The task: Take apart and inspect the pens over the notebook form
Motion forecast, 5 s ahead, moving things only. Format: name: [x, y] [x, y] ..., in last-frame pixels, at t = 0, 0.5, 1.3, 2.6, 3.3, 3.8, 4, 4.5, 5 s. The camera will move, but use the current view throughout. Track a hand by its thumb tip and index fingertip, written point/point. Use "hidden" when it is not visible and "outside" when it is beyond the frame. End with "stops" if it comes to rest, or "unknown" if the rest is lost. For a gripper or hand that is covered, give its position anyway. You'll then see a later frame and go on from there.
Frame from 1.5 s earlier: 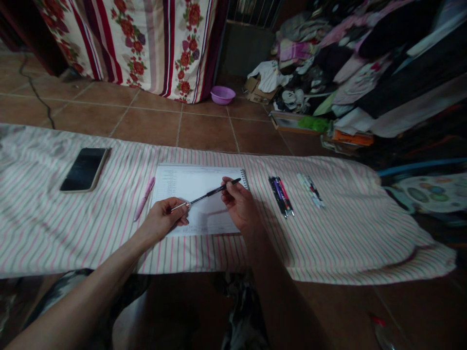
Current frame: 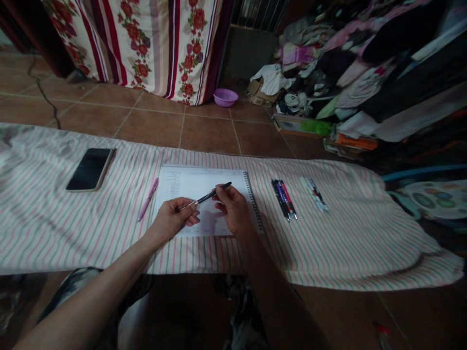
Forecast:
right hand: [216, 188]/[216, 189] [209, 192]/[212, 195] [207, 193]/[204, 187] [201, 195]/[203, 198] [202, 194]/[205, 201] [204, 194]/[203, 196] [204, 193]/[204, 200] [202, 195]/[205, 201] [205, 193]/[207, 197]

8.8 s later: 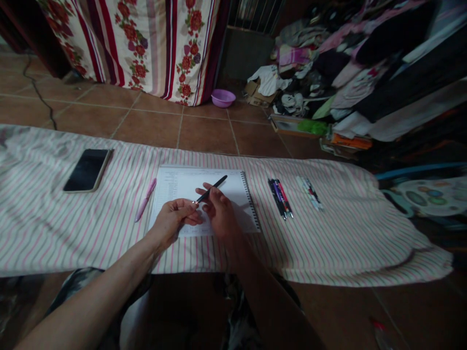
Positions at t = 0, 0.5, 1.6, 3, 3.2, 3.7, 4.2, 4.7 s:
right hand: [209, 190]/[204, 189] [208, 190]/[203, 187] [207, 190]/[203, 189] [206, 191]/[205, 198] [208, 192]/[201, 189] [209, 190]/[202, 194] [207, 191]/[207, 203] [207, 190]/[207, 200]

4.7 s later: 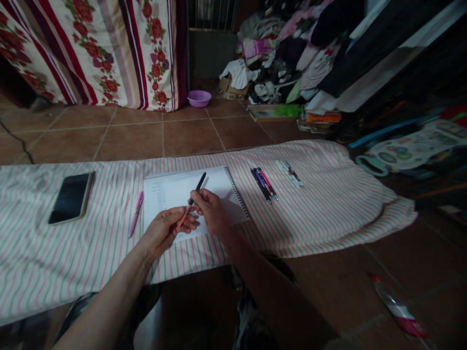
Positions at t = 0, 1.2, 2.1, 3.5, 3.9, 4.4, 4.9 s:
black pen barrel: [198, 189] [164, 186] [158, 195] [153, 189] [148, 188] [151, 187] [158, 184]
orange pen with thin refill: [189, 207] [172, 204] [166, 210] [164, 209] [164, 205] stops
left hand: [188, 210]/[194, 213] [175, 203]/[177, 199] [167, 207]/[169, 203] [159, 202]/[167, 200] [159, 202]/[165, 197] [163, 202]/[167, 198] [168, 202]/[171, 195]
right hand: [191, 192]/[193, 201] [174, 227]/[177, 189] [169, 232]/[170, 198] [165, 231]/[173, 198] [171, 222]/[174, 226] [171, 220]/[174, 226] [169, 224]/[174, 227]

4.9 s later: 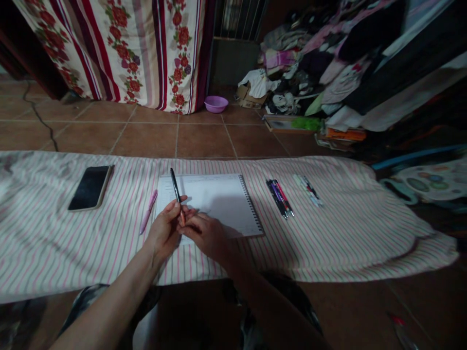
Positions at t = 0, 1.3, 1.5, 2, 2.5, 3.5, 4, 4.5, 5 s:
black pen barrel: [176, 186] [212, 194] [214, 192] [233, 188] [217, 195] stops
orange pen with thin refill: [181, 209] [197, 211] [194, 213] [189, 212] [181, 207] [210, 203] stops
left hand: [182, 205]/[186, 198] [198, 217]/[197, 212] [198, 216]/[197, 215] [190, 215]/[189, 213] [184, 207]/[184, 206] [176, 209]/[179, 210] stops
right hand: [181, 227]/[185, 230] [207, 197]/[203, 193] [211, 194]/[207, 190] [229, 188]/[241, 178] [217, 200]/[219, 187] [200, 205]/[196, 210] stops

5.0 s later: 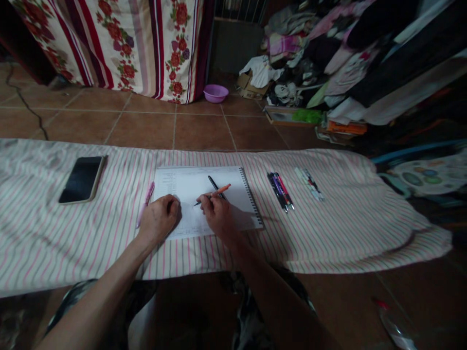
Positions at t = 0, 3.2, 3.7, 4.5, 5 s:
orange pen with thin refill: [212, 194] [223, 190] [219, 192] [214, 197] [218, 194]
right hand: [203, 196]/[197, 204] [207, 189]/[202, 193] [206, 195]/[203, 203] [203, 201]/[199, 207] [206, 197]/[202, 202]

